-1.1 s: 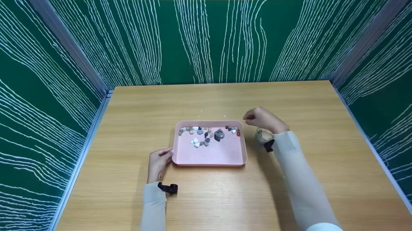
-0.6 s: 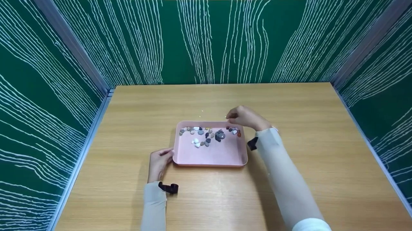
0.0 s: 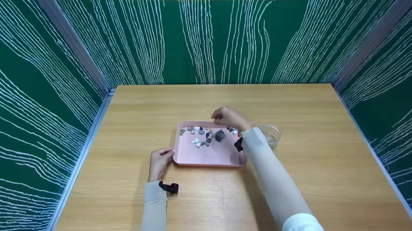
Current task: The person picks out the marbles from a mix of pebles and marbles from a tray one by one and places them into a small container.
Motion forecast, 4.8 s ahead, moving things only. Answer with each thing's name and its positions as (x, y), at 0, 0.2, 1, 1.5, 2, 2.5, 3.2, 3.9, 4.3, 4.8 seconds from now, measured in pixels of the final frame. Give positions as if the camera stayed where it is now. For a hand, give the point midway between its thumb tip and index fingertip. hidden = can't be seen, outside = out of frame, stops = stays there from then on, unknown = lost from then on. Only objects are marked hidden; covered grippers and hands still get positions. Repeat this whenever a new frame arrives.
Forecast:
small glass marble: (182, 134) (182, 134) (182, 134) (182, 134) (181, 134) hidden hidden hidden (193, 131) (199, 127)
right hand: (222, 120) (216, 121) (196, 129) (194, 132) (191, 135) (191, 135) (192, 135) (198, 129) (201, 129) (207, 126)

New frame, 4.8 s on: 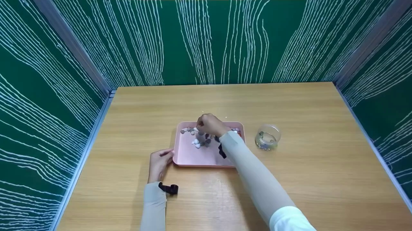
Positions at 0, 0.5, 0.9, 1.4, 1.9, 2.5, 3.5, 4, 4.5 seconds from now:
small glass marble: (198, 128) (203, 127) (212, 126) (225, 126) (238, 125) (256, 127) (268, 129) (267, 130) hidden
right hand: (206, 126) (211, 125) (220, 124) (232, 124) (246, 123) (264, 126) (276, 128) (277, 129) unknown

